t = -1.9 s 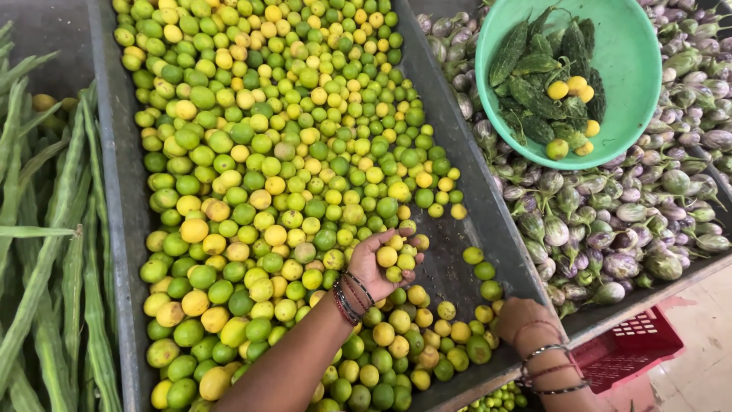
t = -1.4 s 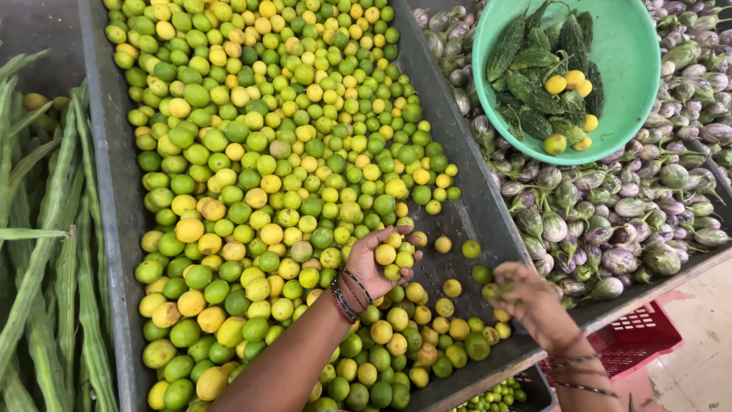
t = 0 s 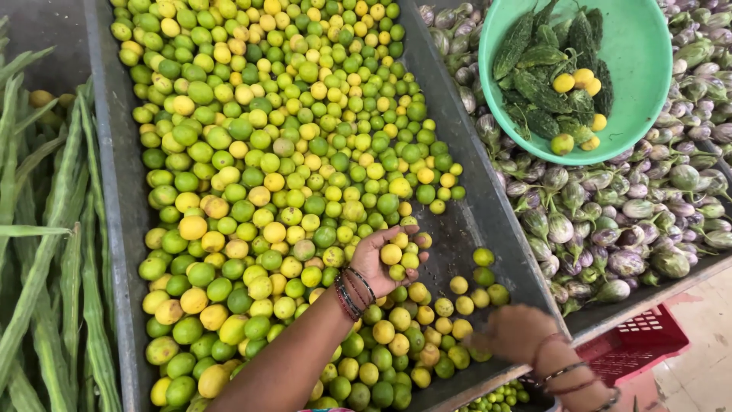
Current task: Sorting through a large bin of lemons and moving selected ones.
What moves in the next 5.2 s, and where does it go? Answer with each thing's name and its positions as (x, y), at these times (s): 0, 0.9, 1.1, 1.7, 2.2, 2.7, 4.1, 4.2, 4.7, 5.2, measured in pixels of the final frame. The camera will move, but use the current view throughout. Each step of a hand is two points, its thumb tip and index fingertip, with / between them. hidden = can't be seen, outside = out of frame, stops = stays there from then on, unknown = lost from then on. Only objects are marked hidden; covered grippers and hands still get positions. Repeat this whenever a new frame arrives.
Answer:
right hand: (474, 323)/(492, 318) (484, 303)/(479, 290) (469, 350)/(474, 345) (494, 315)/(495, 310) (455, 341)/(457, 339) (480, 295)/(476, 297) (456, 344)/(461, 329) (473, 318)/(475, 311) (456, 351)/(459, 341) (456, 354)/(458, 345)

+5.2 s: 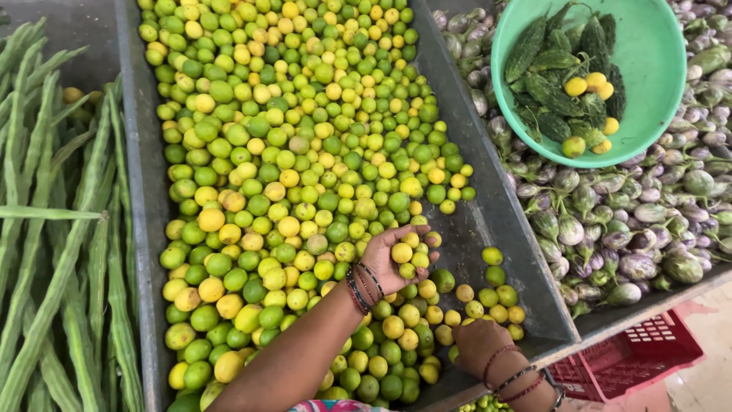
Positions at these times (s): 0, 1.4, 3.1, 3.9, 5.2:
handful of small yellow lemons: (411, 254) (445, 268) hidden hidden hidden
left hand: (407, 227)/(425, 229) (428, 230)/(457, 235) (413, 337)/(420, 328) (386, 336)/(415, 309) (394, 261)/(392, 237)
right hand: (463, 353)/(465, 345) (520, 278)/(493, 261) unknown

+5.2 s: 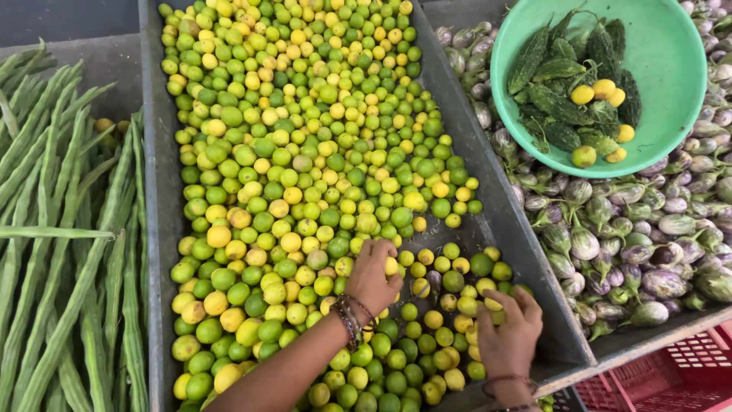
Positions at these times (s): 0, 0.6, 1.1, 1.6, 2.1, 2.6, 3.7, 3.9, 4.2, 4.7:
yellow lemon: (390, 265) (380, 262) (383, 257) (390, 264) (415, 278) (418, 277) hidden hidden hidden hidden
handful of yellow-green lemons: hidden hidden hidden (452, 295) (446, 315) (459, 323) (444, 291) (486, 287) (494, 303) (453, 314)
left hand: (396, 274)/(393, 251) (394, 268)/(390, 250) (390, 248)/(397, 254) (383, 252)/(404, 250) (433, 303)/(427, 265) (424, 262)/(419, 274) (411, 270)/(415, 262) (425, 242)/(434, 251) (424, 273)/(424, 270) (439, 273)/(448, 289)
right hand: (481, 308)/(490, 291) (427, 266)/(439, 254) (426, 274)/(417, 260) (462, 265)/(437, 291) (458, 296)/(436, 295) (466, 299)/(448, 308) (436, 293)/(447, 281) (506, 273)/(491, 260) (529, 273)/(510, 269) (470, 283)/(449, 271)

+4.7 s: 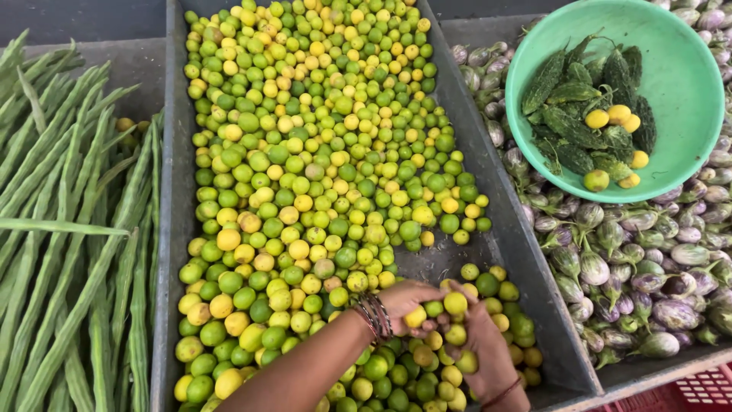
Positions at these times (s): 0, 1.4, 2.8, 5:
handful of yellow-green lemons: (457, 331) (462, 340) (506, 377) hidden
left hand: (445, 289)/(453, 305) (434, 269)/(445, 286) (441, 290)/(459, 278) (464, 304)/(487, 279)
right hand: (476, 301)/(455, 287) (435, 333)/(447, 314) (546, 357)/(506, 343) unknown

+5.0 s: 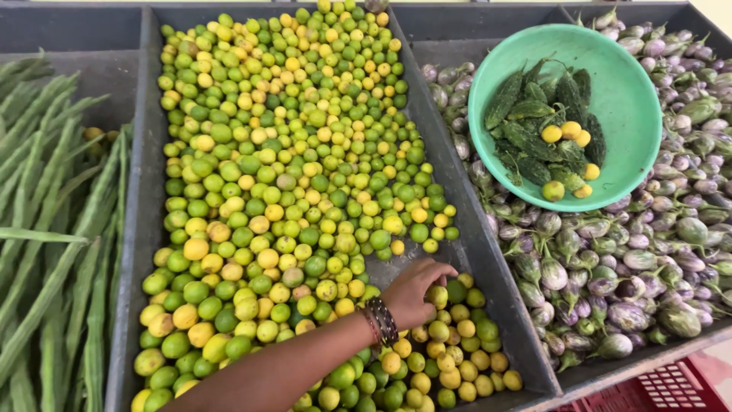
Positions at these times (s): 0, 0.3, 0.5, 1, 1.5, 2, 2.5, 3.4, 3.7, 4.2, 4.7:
light green lemon: (437, 295) (417, 281) (382, 276) hidden hidden hidden hidden hidden hidden hidden hidden
yellow lemon: hidden hidden hidden (399, 314) (385, 299) (421, 318) hidden hidden hidden hidden hidden
handful of yellow-green lemons: hidden hidden hidden hidden hidden hidden hidden hidden hidden (425, 333) (418, 311)
left hand: (428, 302)/(449, 276) (417, 277)/(424, 270) (377, 261)/(390, 269) (402, 312)/(382, 318) (386, 310)/(392, 301) (421, 328)/(421, 308) (396, 302)/(395, 300) (401, 309)/(402, 301) (385, 331)/(386, 327) (397, 332)/(398, 312) (420, 291)/(426, 276)

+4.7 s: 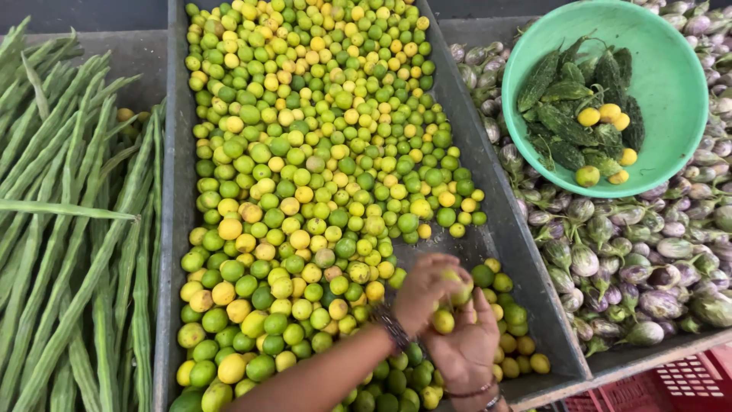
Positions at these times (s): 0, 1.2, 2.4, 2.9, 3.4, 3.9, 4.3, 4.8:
handful of yellow-green lemons: (451, 309) hidden outside hidden hidden hidden hidden hidden
small yellow lemon: hidden hidden hidden hidden hidden hidden (449, 326) (466, 300)
small yellow lemon: hidden hidden hidden hidden hidden hidden (463, 349) (483, 332)
left hand: (455, 289)/(461, 275) (485, 323)/(482, 303) (470, 320)/(474, 307) (467, 353)/(473, 348) (464, 356)/(470, 347) (432, 337)/(431, 320) (443, 343)/(455, 320) (467, 312)/(462, 288)

